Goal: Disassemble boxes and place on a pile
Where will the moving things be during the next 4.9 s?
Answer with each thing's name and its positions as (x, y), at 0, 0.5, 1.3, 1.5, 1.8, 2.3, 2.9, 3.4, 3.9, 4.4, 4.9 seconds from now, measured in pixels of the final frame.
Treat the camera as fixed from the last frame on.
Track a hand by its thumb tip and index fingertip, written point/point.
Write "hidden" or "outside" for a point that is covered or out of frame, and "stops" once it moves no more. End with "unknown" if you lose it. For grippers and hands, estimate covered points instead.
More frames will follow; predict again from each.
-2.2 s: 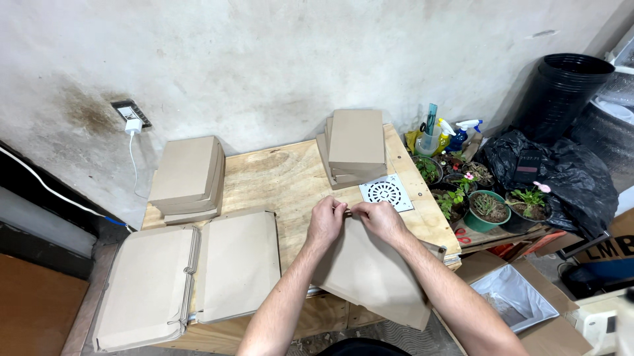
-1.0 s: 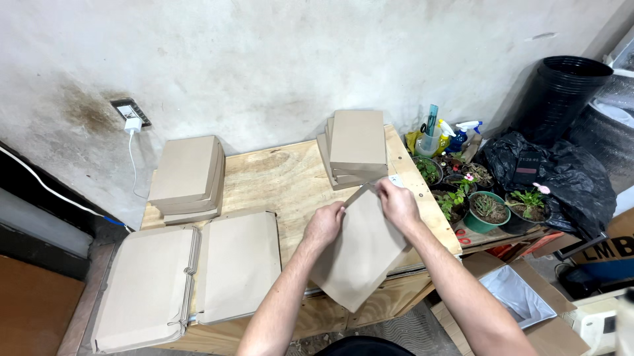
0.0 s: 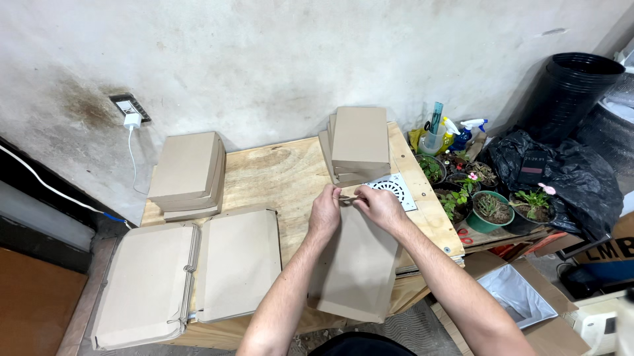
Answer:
brown cardboard box half with thumb notch: (356, 259) (369, 248) (380, 256) (377, 258) (381, 257) (374, 242) (352, 192) (348, 212) (344, 231) (346, 240) (343, 239)
left hand: (339, 189)/(338, 197) (319, 187)/(324, 190) (348, 194)/(351, 193) (348, 192)/(351, 195) (352, 195)/(349, 197) (336, 192)/(338, 190) (320, 197)/(319, 190) (311, 231)/(321, 223) (306, 261)/(321, 251) (324, 268)/(324, 264) (316, 268)/(329, 231)
right hand: (359, 203)/(357, 198) (387, 187)/(384, 183) (361, 196)/(359, 197) (362, 197)/(359, 203) (357, 203)/(354, 201) (363, 202)/(363, 197) (394, 189)/(389, 189) (391, 228)/(380, 220) (394, 251)/(380, 238) (394, 262)/(378, 250) (383, 261)/(352, 228)

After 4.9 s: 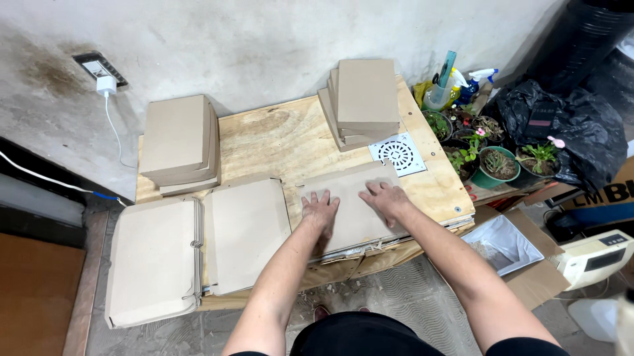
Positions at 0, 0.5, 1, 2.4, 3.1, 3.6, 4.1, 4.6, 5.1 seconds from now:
brown cardboard box half with thumb notch: (352, 208) (348, 210) (348, 211) (330, 187) (263, 212) (222, 227) (193, 248) stops
left hand: (327, 238)/(337, 200) (333, 238)/(340, 192) (343, 239)/(338, 200) (275, 221)/(273, 206) (209, 253)/(192, 240) (148, 271)/(135, 253) (112, 281)/(106, 276) (126, 278)/(119, 268) (122, 271)/(122, 270)
right hand: (393, 227)/(359, 195) (395, 229)/(354, 193) (380, 229)/(372, 191) (340, 174)/(339, 151) (257, 240)/(262, 216) (208, 254)/(222, 231) (165, 279)/(188, 264) (158, 278)/(184, 257) (153, 258)/(187, 253)

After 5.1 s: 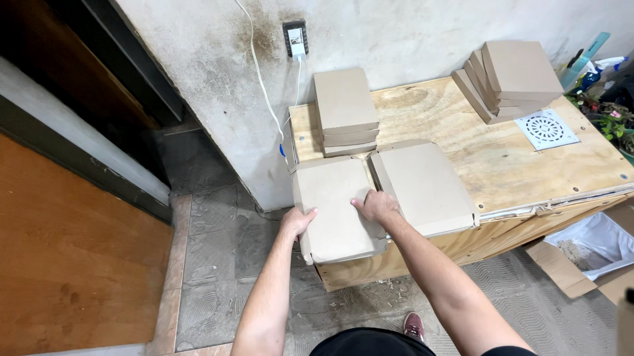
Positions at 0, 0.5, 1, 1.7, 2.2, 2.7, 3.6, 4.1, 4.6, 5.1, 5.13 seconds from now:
brown cardboard box lid: (521, 69) (521, 69) (521, 69) (521, 69) (521, 69) (521, 69) (560, 60) (547, 72) (553, 106) (555, 124) (556, 124)
left hand: (318, 209)/(303, 214) (322, 207)/(305, 213) (320, 209)/(296, 216) (459, 211)/(452, 207) (568, 230)/(564, 230) (559, 173)/(557, 175) (563, 89)/(531, 83) (537, 88)/(525, 94) (554, 132)/(534, 137) (565, 159)/(542, 161) (564, 158)/(541, 160)
right hand: (351, 198)/(371, 199) (347, 198)/(372, 200) (353, 204)/(370, 201) (471, 205)/(465, 225) (600, 209)/(572, 232) (591, 174)/(577, 182) (606, 86)/(617, 85) (606, 79)/(599, 86) (611, 117)/(601, 124) (595, 151)/(592, 149) (597, 150)/(593, 148)

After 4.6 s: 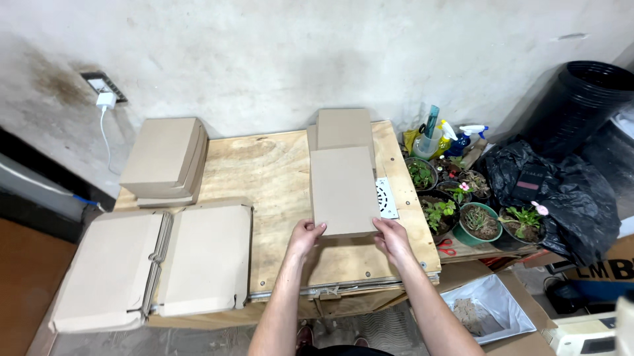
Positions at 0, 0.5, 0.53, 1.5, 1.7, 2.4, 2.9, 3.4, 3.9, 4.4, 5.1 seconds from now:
brown cardboard box lid: (345, 191) (323, 215) (323, 215) (280, 177) (285, 154) (276, 166) stops
brown cardboard box tray: hidden hidden hidden (331, 236) (333, 236) (334, 240) (315, 237) (329, 270) (315, 268) stops
left hand: (327, 224)/(319, 224) (307, 263)/(295, 259) (306, 262)/(294, 258) (273, 219)/(272, 217) (272, 193)/(270, 191) (284, 216)/(286, 217) (278, 247)/(259, 228) (282, 246)/(281, 256) (319, 259)/(325, 235) (331, 250)/(342, 231) (326, 254)/(338, 231)
right hand: (372, 219)/(378, 220) (350, 255)/(356, 250) (349, 255)/(354, 250) (363, 262)/(365, 251) (371, 262)/(372, 250) (382, 255)/(381, 243) (361, 241)/(363, 224) (362, 235)/(358, 229) (347, 243)/(351, 226) stops

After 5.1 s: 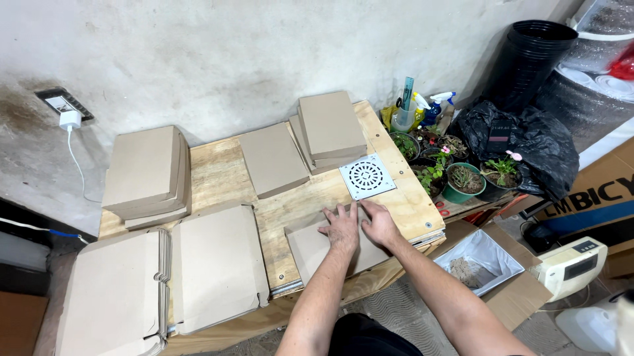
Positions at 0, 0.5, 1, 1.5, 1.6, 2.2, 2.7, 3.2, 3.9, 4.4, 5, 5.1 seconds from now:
brown cardboard box tray: (337, 247) (337, 245) (338, 243) (354, 269) (356, 271) (345, 255) (339, 265) (340, 264) (340, 251) (352, 244) (357, 240) (357, 241)
left hand: (348, 227)/(354, 204) (348, 228)/(356, 208) (311, 226)/(298, 204) (326, 223)/(329, 219) (334, 223)/(336, 219) (310, 229)/(304, 222) (334, 221)/(333, 217) (328, 228)/(338, 217) (324, 226)/(328, 214) (307, 229)/(305, 224) (305, 237)/(305, 225) (307, 237)/(306, 225)
right hand: (363, 219)/(359, 198) (371, 217)/(368, 198) (374, 217)/(382, 218) (357, 223)/(363, 220) (356, 227)/(355, 218) (366, 226)/(373, 213) (353, 227)/(343, 209) (351, 228)/(339, 207) (364, 218)/(354, 202) (382, 213)/(380, 207) (315, 227)/(304, 219) (316, 228)/(303, 222)

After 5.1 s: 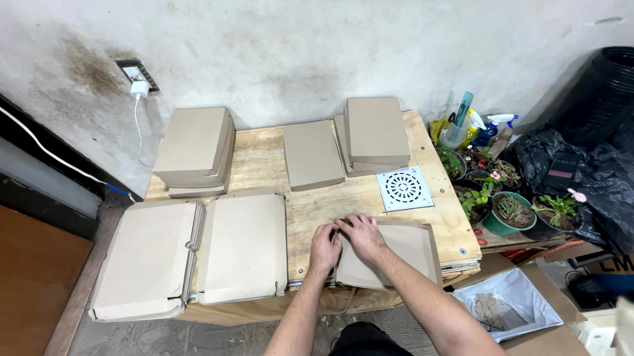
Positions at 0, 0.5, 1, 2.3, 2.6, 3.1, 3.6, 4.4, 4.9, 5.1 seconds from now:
brown cardboard box tray: (386, 254) (389, 254) (389, 255) (367, 220) (365, 209) (361, 235) (358, 237) (362, 232) stops
left hand: (336, 239)/(337, 227) (338, 241)/(339, 228) (340, 239)/(340, 227) (318, 200)/(318, 193) (314, 217)/(317, 202) (332, 257)/(323, 238) (327, 267)/(328, 230) (325, 253)/(347, 214) (368, 261)/(354, 218) (370, 258)/(368, 230)
right hand: (347, 232)/(335, 224) (348, 228)/(339, 221) (349, 228)/(341, 223) (417, 195)/(415, 189) (429, 217)/(418, 196) (399, 246)/(398, 233) (389, 249)/(381, 227) (396, 250)/(373, 209) (397, 253)/(398, 213) (393, 254)/(399, 221)

